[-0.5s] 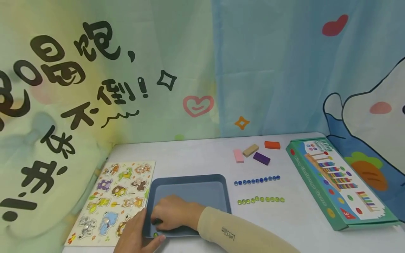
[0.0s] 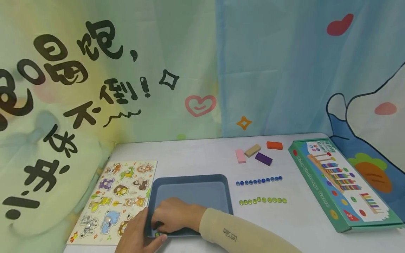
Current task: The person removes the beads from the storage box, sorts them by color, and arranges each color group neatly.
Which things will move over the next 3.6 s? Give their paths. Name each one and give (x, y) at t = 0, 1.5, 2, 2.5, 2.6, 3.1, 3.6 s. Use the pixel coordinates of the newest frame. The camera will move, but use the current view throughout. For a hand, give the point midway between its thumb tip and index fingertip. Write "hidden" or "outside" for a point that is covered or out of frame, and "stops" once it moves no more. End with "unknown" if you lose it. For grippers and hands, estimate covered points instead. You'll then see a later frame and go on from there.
small green bead: (157, 234) (190, 186) (233, 170) (274, 179) (279, 181) (289, 196) (291, 200)
right hand: (163, 229) (196, 185) (239, 172) (278, 179) (282, 182) (292, 197) (292, 201)

